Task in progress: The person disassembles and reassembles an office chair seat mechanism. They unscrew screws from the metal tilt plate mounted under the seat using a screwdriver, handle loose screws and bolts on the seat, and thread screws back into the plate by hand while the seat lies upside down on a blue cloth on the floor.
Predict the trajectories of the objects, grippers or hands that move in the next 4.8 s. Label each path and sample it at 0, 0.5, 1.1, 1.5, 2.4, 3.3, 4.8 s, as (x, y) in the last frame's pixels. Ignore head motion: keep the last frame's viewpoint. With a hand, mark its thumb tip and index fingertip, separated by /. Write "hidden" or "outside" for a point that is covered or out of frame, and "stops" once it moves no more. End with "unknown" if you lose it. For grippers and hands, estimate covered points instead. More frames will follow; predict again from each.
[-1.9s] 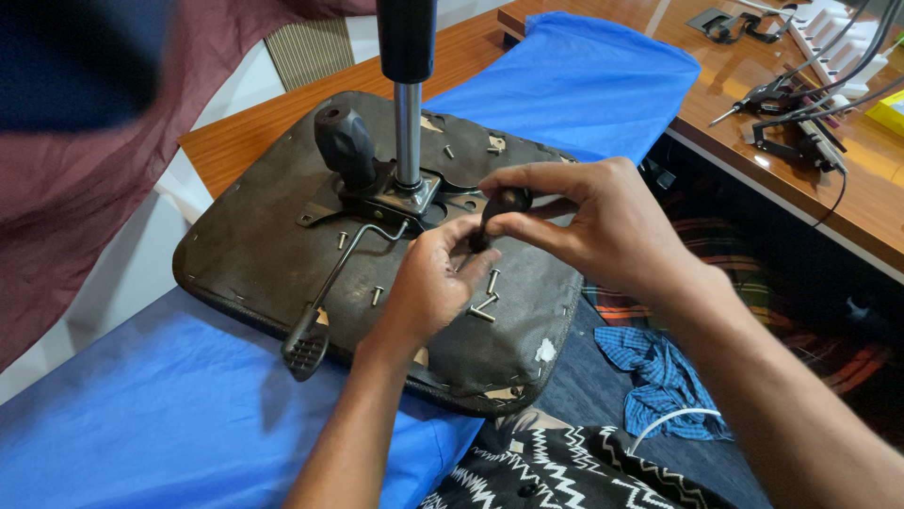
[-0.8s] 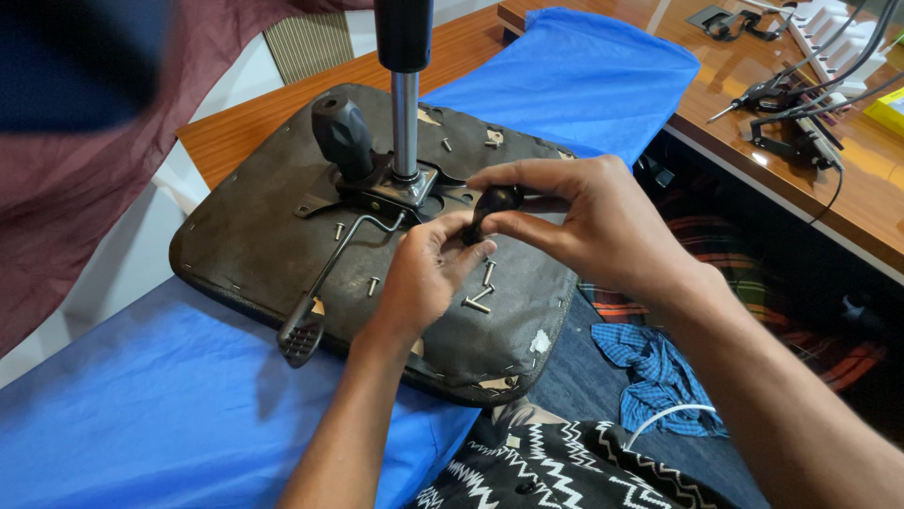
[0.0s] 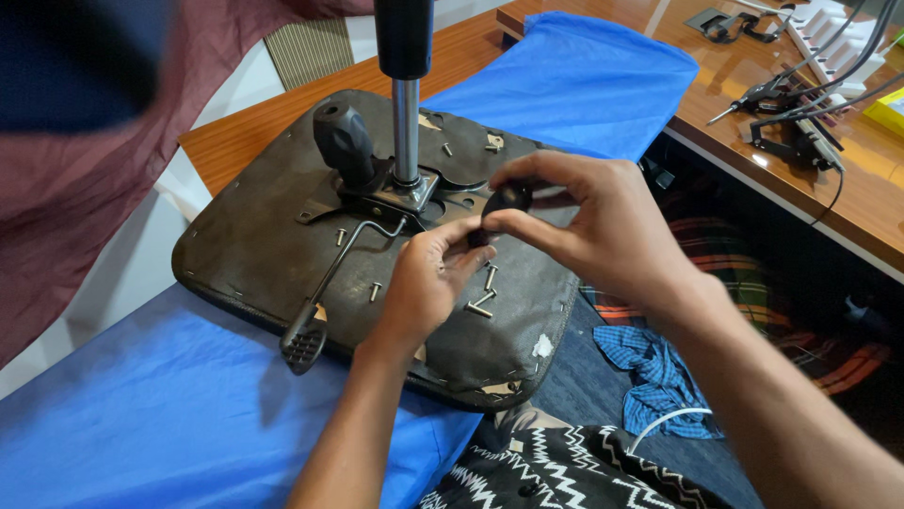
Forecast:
right hand: (500, 224)/(502, 181) (495, 217)/(490, 174) (492, 218)/(483, 160) (487, 205)/(487, 159) (491, 209)/(502, 172) (484, 212)/(472, 163) (485, 226)/(470, 182)

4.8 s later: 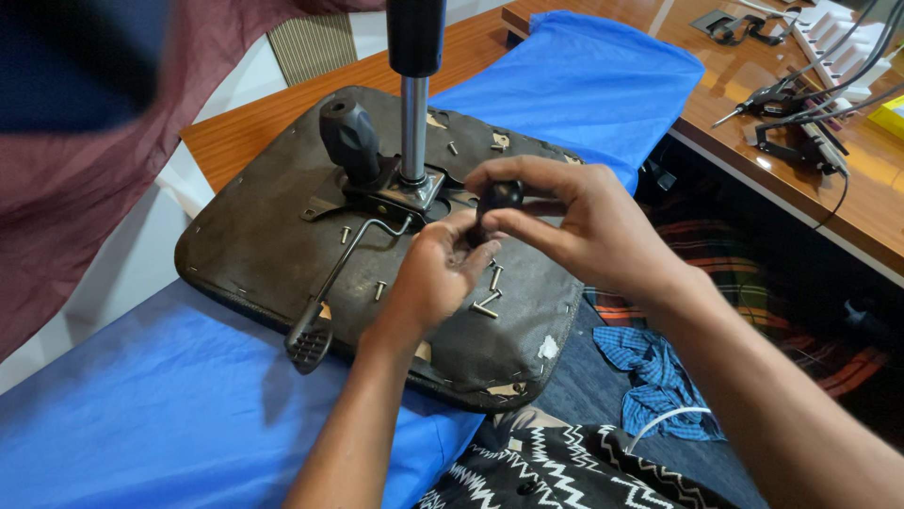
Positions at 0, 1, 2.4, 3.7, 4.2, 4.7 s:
left hand: (499, 247)/(497, 235) (503, 256)/(503, 223) (501, 244)/(505, 220) (506, 239)/(500, 210) (494, 249)/(495, 218) (495, 243)/(493, 216)
right hand: (491, 225)/(476, 180) (486, 231)/(478, 184) (508, 211)/(494, 162) (501, 227)/(482, 176) (519, 222)/(498, 154) (502, 217)/(509, 164)

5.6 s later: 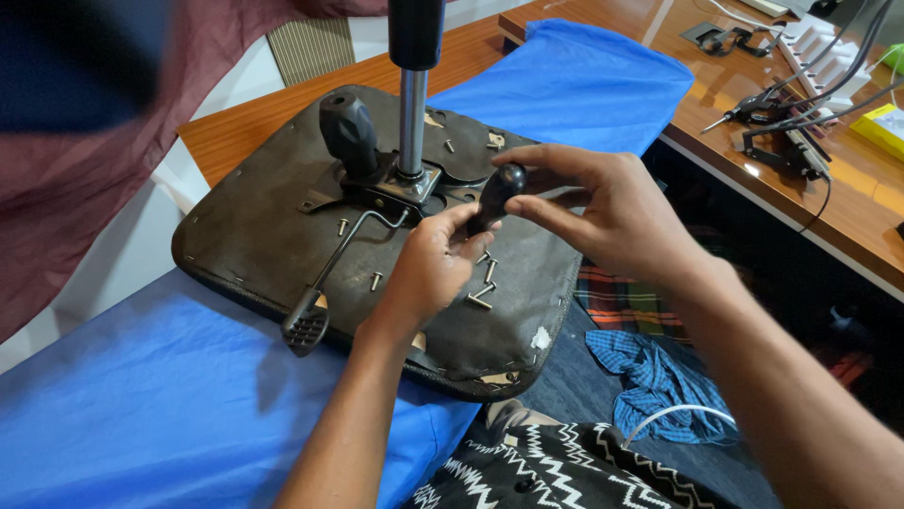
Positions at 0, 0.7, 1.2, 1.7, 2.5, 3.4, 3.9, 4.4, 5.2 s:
black-handled screwdriver: (492, 201) (494, 206) (504, 206) (509, 200) (504, 193) (502, 204) (517, 211) (509, 203) (503, 202)
left hand: (493, 238)/(497, 212) (497, 243)/(488, 214) (500, 253)/(492, 217) (512, 247)/(503, 213) (502, 232)/(493, 207) (510, 241)/(487, 218) stops
right hand: (514, 210)/(499, 160) (500, 215)/(498, 168) (502, 205)/(497, 164) (513, 201)/(506, 163) (521, 200)/(501, 141) (517, 206)/(505, 170) (528, 218)/(513, 151) (523, 210)/(505, 163) (513, 207)/(515, 159)

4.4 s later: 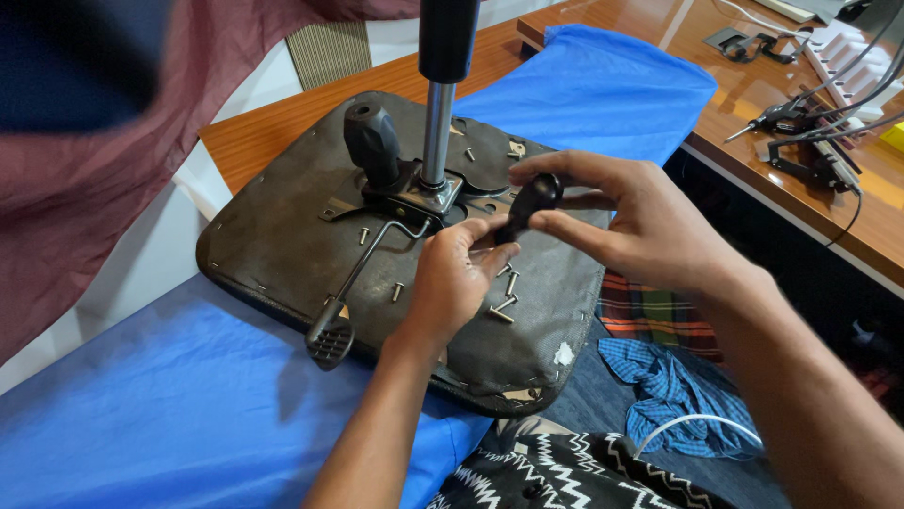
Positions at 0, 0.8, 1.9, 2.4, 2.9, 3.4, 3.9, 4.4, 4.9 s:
black-handled screwdriver: (521, 211) (515, 209) (498, 202) (498, 204) (495, 217) (493, 218) (485, 217) stops
left hand: (521, 247)/(513, 216) (522, 252)/(512, 214) (494, 240)/(492, 190) (506, 232)/(471, 178) (529, 185)/(492, 166) (519, 189)/(499, 157) (509, 192)/(479, 168) (512, 189)/(486, 161) (510, 190)/(488, 165)
right hand: (536, 220)/(518, 173) (525, 215)/(528, 167) (507, 207)/(500, 157) (502, 216)/(492, 156) (490, 225)/(486, 181) (482, 230)/(495, 200) (479, 230)/(483, 196) stops

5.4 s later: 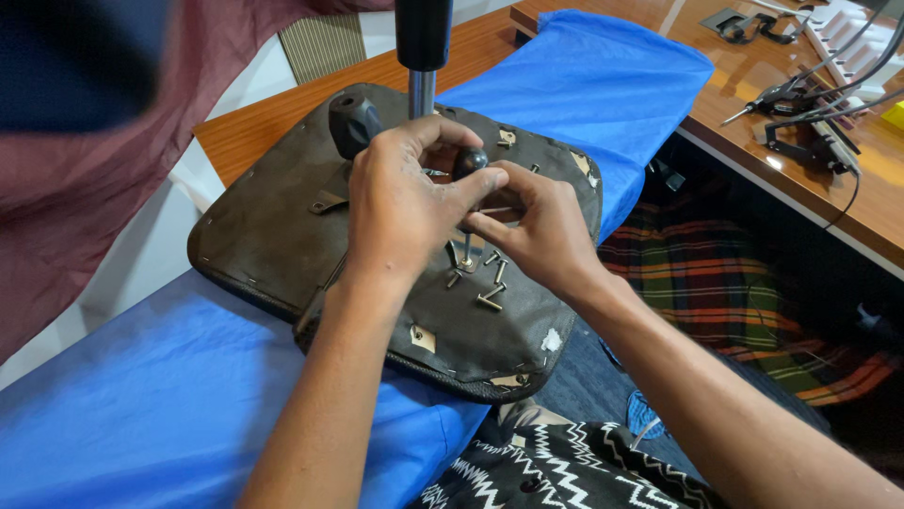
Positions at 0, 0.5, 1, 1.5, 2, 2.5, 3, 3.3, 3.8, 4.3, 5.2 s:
black-handled screwdriver: (469, 199) (474, 198) (477, 195) (475, 198) (475, 197) (484, 194) (487, 192) (484, 195) (484, 196) (478, 196) (486, 193)
left hand: (490, 182)/(465, 150) (494, 173)/(474, 151) (500, 177)/(475, 148) (503, 180)/(491, 138) (494, 173)/(482, 143) (496, 168)/(498, 124) (496, 159)/(496, 135) (503, 169)/(492, 139) (505, 167)/(492, 139) (501, 174)/(479, 134) (499, 174)/(475, 142)
right hand: (465, 215)/(470, 188) (472, 219)/(471, 186) (475, 213)/(478, 188) (474, 216)/(470, 179) (470, 213)/(465, 181) (477, 213)/(475, 181) (485, 215)/(475, 178) (485, 215)/(486, 178) (485, 213)/(484, 175) (478, 217)/(478, 170) (487, 212)/(471, 157)

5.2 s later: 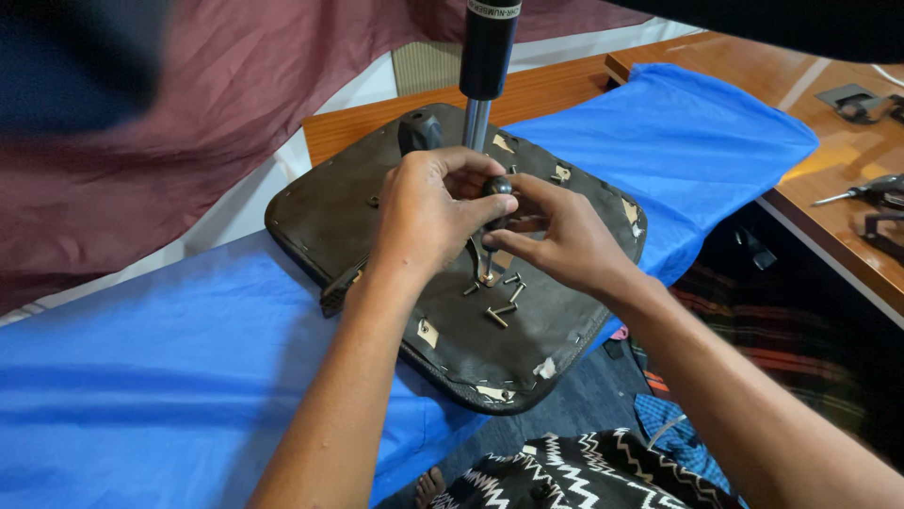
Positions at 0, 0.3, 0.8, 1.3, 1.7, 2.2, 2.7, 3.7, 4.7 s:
left hand: (507, 206)/(493, 174) (516, 210)/(494, 170) (512, 190)/(480, 174) (523, 202)/(498, 168) (522, 201)/(496, 175) (512, 196)/(484, 175) (500, 200)/(469, 181) (510, 199)/(501, 173) (498, 196)/(496, 170)
right hand: (493, 238)/(491, 186) (497, 237)/(499, 210) (490, 229)/(478, 208) (492, 230)/(485, 197) (494, 231)/(486, 200) (492, 233)/(482, 201) (483, 233)/(480, 206) (488, 241)/(482, 204) (490, 229)/(477, 190)

